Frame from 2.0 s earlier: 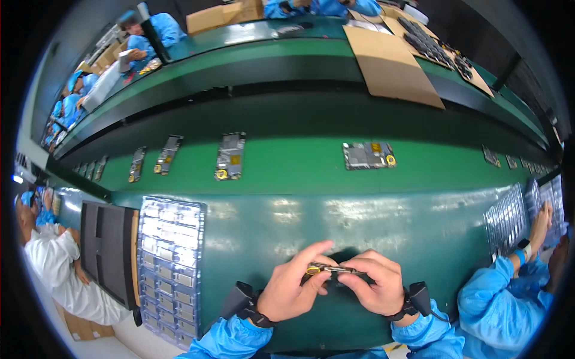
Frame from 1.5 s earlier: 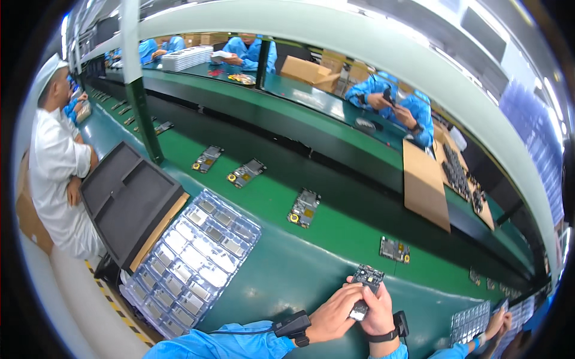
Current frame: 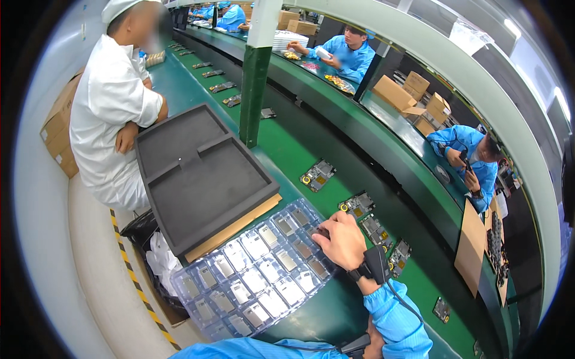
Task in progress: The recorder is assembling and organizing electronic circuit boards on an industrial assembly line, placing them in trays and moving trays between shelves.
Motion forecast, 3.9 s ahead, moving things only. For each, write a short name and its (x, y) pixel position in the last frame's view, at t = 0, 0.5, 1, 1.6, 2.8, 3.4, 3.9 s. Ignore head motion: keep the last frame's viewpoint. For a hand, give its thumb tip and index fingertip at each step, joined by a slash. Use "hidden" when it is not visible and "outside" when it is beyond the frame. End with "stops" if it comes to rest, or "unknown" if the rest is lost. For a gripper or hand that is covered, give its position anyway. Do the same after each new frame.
circuit board with yellow ring: (357, 205) (357, 205) (357, 205) (377, 222) (396, 345) (388, 349) (388, 350)
small metal shield cover: (320, 233) (357, 270) (389, 301) (388, 329) (386, 340) (374, 349) (373, 350)
left hand: (388, 322)/(383, 312) (383, 337)/(380, 321) (387, 346)/(390, 346) (388, 243)/(394, 235) (380, 343)/(385, 334) (372, 351)/(386, 341) (374, 351)/(386, 341)
right hand: (318, 234)/(323, 228) (309, 236)/(318, 232) (395, 305)/(394, 297) (392, 338)/(399, 328) (388, 352)/(399, 346) (379, 358)/(388, 351) (376, 358)/(386, 352)

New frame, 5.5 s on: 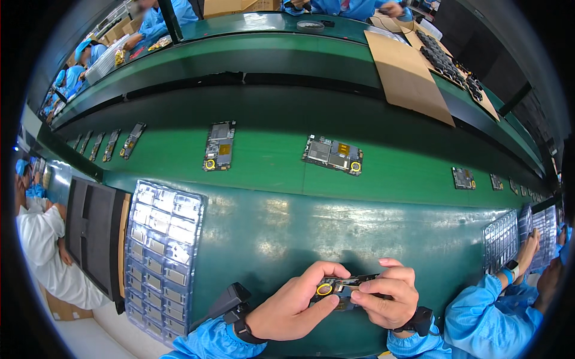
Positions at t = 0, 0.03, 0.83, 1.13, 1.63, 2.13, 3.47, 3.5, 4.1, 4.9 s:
circuit board with yellow ring: (345, 291) (345, 291) (345, 291) (345, 292) (341, 291) (338, 291) (338, 276) (340, 275) (343, 245) (243, 135)
left hand: (337, 301)/(346, 276) (336, 300)/(345, 276) (338, 297)/(344, 275) (337, 297)/(343, 275) (335, 291)/(338, 276) (330, 296)/(334, 276) (327, 280)/(330, 268) (328, 279)/(331, 268) (331, 263)/(332, 251) (338, 250)/(312, 216)
right hand: (357, 297)/(351, 297) (357, 297)/(351, 297) (354, 298)/(350, 296) (355, 297)/(350, 296) (354, 296)/(349, 292) (350, 298)/(345, 294) (339, 287)/(343, 274) (340, 288)/(343, 272) (355, 255)/(367, 224) (253, 148)/(234, 112)

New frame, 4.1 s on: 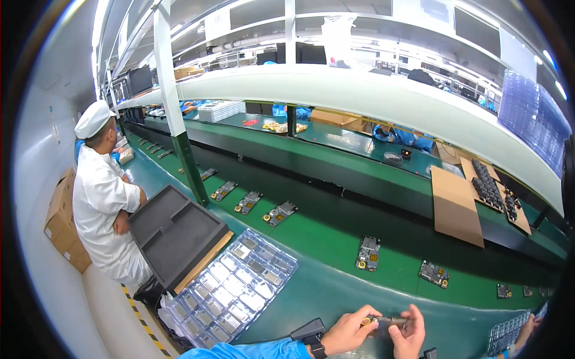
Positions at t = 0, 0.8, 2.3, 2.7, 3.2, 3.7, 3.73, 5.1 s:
circuit board with yellow ring: (385, 322) (336, 232) (356, 245) stops
circuit board with yellow ring: (248, 202) (248, 202) (248, 202) (248, 202) (248, 202) (269, 213) (266, 213) (363, 322)
small metal shield cover: hidden hidden (270, 260) (376, 287) (382, 311) (371, 308) (371, 308) (359, 333)
left hand: (376, 327)/(379, 320) (381, 324)/(372, 296) (375, 331)/(381, 319) (376, 322)/(379, 321) (355, 293)/(362, 285) (268, 223)/(254, 213) (268, 224)/(254, 211) (350, 337)/(365, 324)
right hand: (393, 327)/(407, 307) (341, 243)/(335, 214) (272, 267)/(271, 257) (375, 293)/(379, 279) (384, 320)/(385, 308) (375, 317)/(375, 310) (375, 317)/(375, 310) (360, 344)/(363, 335)

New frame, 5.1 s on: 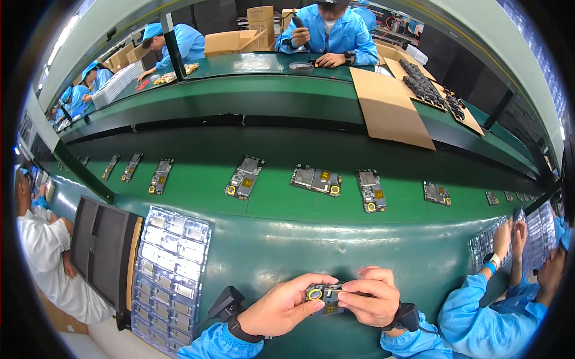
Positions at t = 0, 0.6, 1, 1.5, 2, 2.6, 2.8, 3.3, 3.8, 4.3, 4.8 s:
circuit board with yellow ring: (331, 297) (327, 297) (326, 297) (321, 297) (319, 296) (325, 280) (326, 282) (319, 286) (320, 286) (326, 288) (325, 289)
right hand: (339, 303)/(338, 297) (335, 305)/(334, 299) (333, 304)/(332, 298) (331, 303)/(328, 298) (329, 302)/(326, 296) (329, 287)/(336, 278) (327, 288)/(335, 279) (330, 288)/(339, 280) (330, 289)/(339, 279) (329, 292)/(330, 276) (329, 291)/(326, 281)

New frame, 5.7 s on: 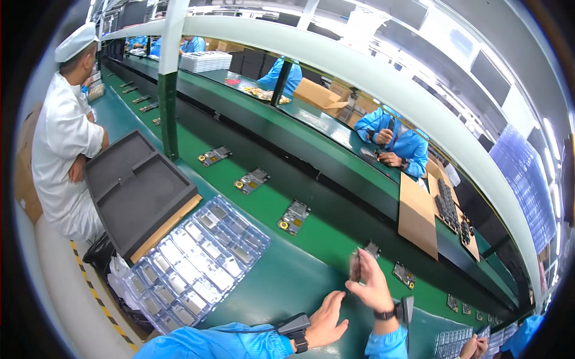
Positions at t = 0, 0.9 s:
circuit board with yellow ring: (356, 267) (323, 240)
left hand: (348, 321)/(346, 294) (333, 336)/(337, 320)
right hand: (349, 284)/(359, 251) (232, 260)/(222, 247)

